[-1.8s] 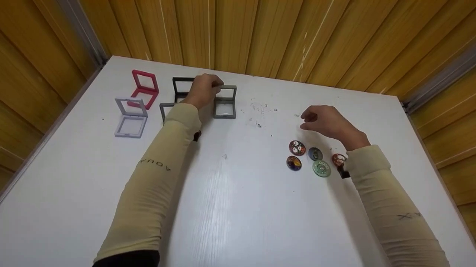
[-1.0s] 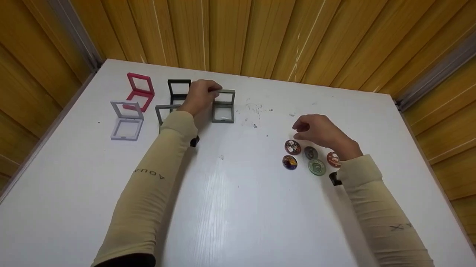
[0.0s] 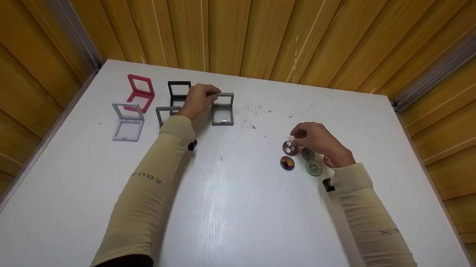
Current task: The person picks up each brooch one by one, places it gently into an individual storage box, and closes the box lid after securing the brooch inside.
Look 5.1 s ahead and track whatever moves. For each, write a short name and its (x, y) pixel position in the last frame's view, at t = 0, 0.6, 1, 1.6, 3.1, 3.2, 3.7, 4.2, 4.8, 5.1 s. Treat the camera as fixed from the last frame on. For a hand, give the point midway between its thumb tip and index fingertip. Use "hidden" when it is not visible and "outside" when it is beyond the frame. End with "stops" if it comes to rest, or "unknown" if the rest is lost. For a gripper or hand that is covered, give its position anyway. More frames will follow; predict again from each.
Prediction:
olive-gray hinged display box: (222, 109) (225, 114) (226, 116) (227, 122) (229, 125) (229, 125) (231, 127) (234, 130) (241, 133) (243, 134)
round brooch with white cartoon figures: (290, 148) (290, 148) (290, 148) (290, 148) (284, 147) (284, 146) (281, 140) (280, 137) (275, 137) (272, 138)
left hand: (222, 97) (225, 102) (226, 104) (227, 108) (228, 112) (228, 113) (230, 114) (234, 117) (240, 120) (242, 121)
right hand: (296, 142) (296, 143) (297, 142) (295, 146) (292, 143) (293, 143) (290, 138) (288, 136) (284, 135) (281, 136)

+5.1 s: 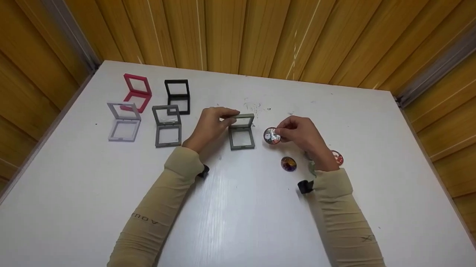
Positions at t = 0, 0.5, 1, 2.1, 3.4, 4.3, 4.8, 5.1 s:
olive-gray hinged display box: (242, 131) (244, 133) (246, 135) (250, 136) (255, 138) stops
round brooch with white cartoon figures: (272, 136) (268, 135) (266, 135) (260, 138) (255, 141) stops
left hand: (240, 118) (243, 120) (246, 122) (250, 122) (254, 126) stops
right hand: (281, 133) (277, 133) (274, 133) (267, 135) (264, 138) stops

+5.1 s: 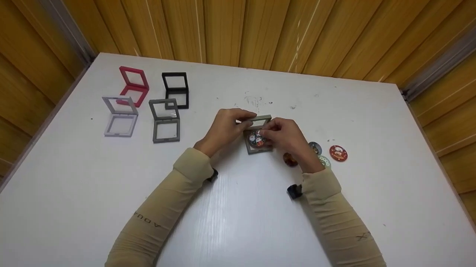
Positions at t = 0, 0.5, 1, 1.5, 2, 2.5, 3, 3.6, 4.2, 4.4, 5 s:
left hand: (257, 121) (258, 122) (260, 123) (261, 124) (260, 124) (261, 124) (261, 124) (261, 128) (261, 139) (261, 142) (258, 146)
right hand: (266, 134) (268, 136) (268, 138) (271, 138) (272, 138) (275, 138) stops

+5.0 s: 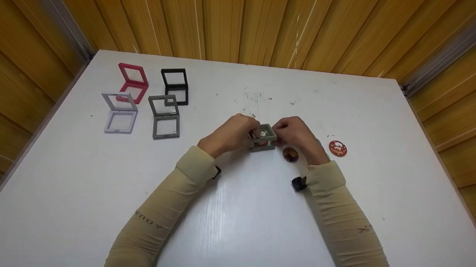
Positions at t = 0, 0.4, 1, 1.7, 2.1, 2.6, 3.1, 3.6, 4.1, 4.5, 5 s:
left hand: (257, 141) (257, 143) (257, 143) (256, 144) (255, 143) (255, 143) (255, 143) (259, 146) (252, 130) (252, 137) (252, 137)

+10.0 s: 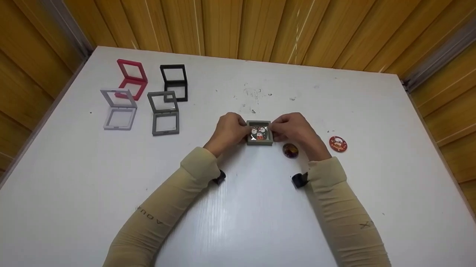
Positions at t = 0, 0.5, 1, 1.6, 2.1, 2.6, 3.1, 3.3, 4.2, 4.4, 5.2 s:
olive-gray hinged display box: (260, 133) (260, 131) (263, 130) (273, 126) (278, 124) (283, 121) (288, 118) (291, 117) (301, 110) (303, 109) (314, 105)
round brooch with white cartoon figures: (259, 133) (259, 133) (263, 131) (273, 126) (277, 124) (282, 121) (288, 118) (290, 117) (301, 110) (303, 108) (314, 105)
left hand: (253, 132) (254, 130) (248, 120) (218, 89) (194, 77) (176, 78) (169, 91) (167, 93) (161, 95) (161, 96) (169, 95)
right hand: (274, 130) (275, 129) (279, 128) (289, 125) (294, 123) (298, 120) (305, 117) (308, 116) (317, 110) (320, 109) (332, 106)

